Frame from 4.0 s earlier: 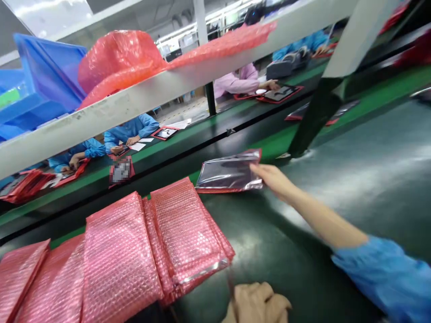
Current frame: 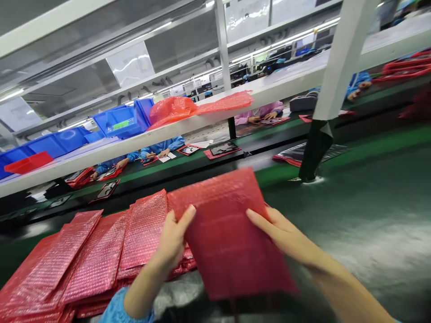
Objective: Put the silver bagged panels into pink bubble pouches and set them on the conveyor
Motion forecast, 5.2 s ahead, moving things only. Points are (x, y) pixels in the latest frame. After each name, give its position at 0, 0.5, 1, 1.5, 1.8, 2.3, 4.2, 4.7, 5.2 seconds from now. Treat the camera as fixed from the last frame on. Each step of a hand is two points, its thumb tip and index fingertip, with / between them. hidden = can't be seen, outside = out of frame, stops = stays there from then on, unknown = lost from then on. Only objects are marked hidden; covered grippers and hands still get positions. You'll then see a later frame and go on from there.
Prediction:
pink bubble pouch: (229, 233) (240, 261) (232, 224) (198, 220) (195, 217) stops
left hand: (196, 209)/(199, 206) (201, 242)/(211, 238) (234, 272)/(248, 268) (146, 297)/(150, 284) (122, 295)/(116, 292) (122, 298)/(106, 297) (181, 269)/(177, 249) (224, 310)/(222, 285) (289, 274)/(277, 244)

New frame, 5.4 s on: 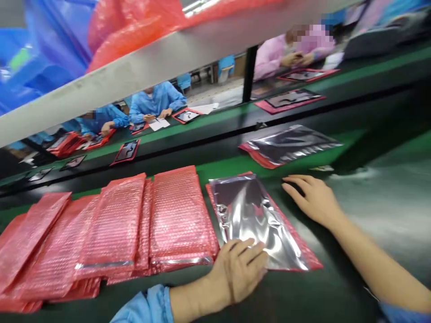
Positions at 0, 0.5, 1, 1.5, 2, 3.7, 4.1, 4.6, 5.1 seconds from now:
silver bagged panel: (253, 220) (253, 220) (252, 215) (264, 214) outside outside outside outside outside
pink bubble pouch: (296, 242) (296, 242) (296, 242) (296, 242) (254, 216) (263, 216) (261, 217) (270, 229) (276, 237)
left hand: (273, 279)/(274, 260) (262, 263)/(268, 270) (268, 250)/(264, 251) (281, 285)/(301, 279) (265, 274)/(271, 264) (262, 261)/(270, 253) (269, 259)/(265, 260) (279, 267)/(272, 266) (285, 285)/(284, 277)
right hand: (293, 189)/(290, 184) (272, 202)/(287, 217) (305, 204)/(298, 230) (302, 238)/(294, 236) outside unknown

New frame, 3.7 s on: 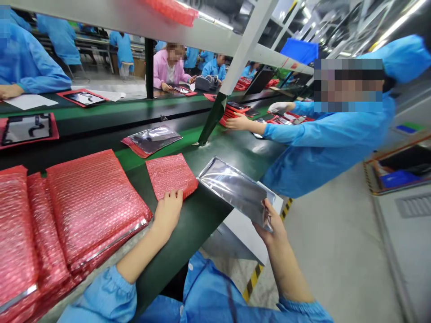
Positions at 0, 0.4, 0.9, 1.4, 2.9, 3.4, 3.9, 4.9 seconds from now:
silver bagged panel: (239, 191) (238, 220) (240, 241) (238, 245) (228, 217) (198, 240) outside outside
pink bubble pouch: (171, 176) (170, 176) (176, 182) (178, 184) (179, 185) (172, 181) (180, 220) (184, 243)
left hand: (175, 203)/(178, 196) (178, 198)/(176, 202) (183, 200)/(180, 202) (187, 206)/(186, 204) (195, 217)/(196, 219) (168, 201)/(167, 202) (183, 275)/(169, 261) outside
right hand: (260, 200)/(259, 201) (265, 215)/(262, 215) (270, 228)/(270, 236) (265, 234)/(266, 239) (248, 218)/(237, 221) (217, 255)/(211, 252) (206, 248)/(205, 219) (224, 279)/(218, 280)

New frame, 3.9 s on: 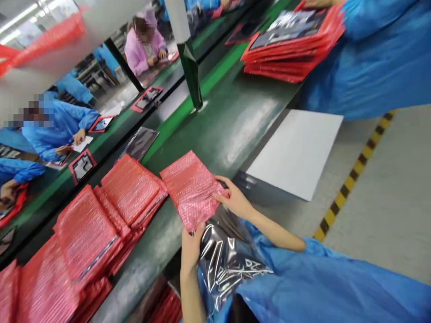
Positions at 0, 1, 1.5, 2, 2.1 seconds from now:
silver bagged panel: (228, 256) (236, 270) (244, 295) (234, 236) (232, 196)
pink bubble pouch: (193, 188) (199, 206) (217, 244) (221, 211) (224, 195)
left hand: (200, 225)/(195, 218) (194, 254)/(196, 259) (213, 302)/(212, 302) (194, 241)/(195, 252) (180, 207)/(180, 218)
right hand: (215, 204)/(214, 181) (239, 223)/(237, 225) (268, 269)/(266, 271) (272, 196)/(278, 207) (260, 168)/(267, 179)

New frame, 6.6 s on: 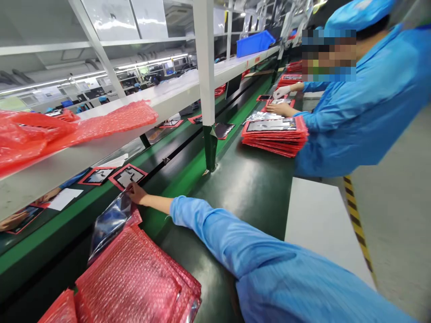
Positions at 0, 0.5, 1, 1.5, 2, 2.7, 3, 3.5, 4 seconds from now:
silver bagged panel: (111, 223) (197, 219) (205, 227) (222, 212) (262, 206) (272, 202) (276, 220) (269, 231) (258, 246)
pink bubble pouch: (133, 218) (198, 240) (209, 251) (221, 246) (223, 232) (207, 211) (193, 211) (184, 220) (180, 223)
right hand: (127, 195)/(127, 190) (222, 214)/(225, 205) (228, 219)/(230, 217) (252, 202)/(250, 199) (301, 202)/(292, 206) (313, 204)/(300, 204) (321, 214)/(307, 216) (311, 221)/(299, 229) (293, 230)/(284, 236)

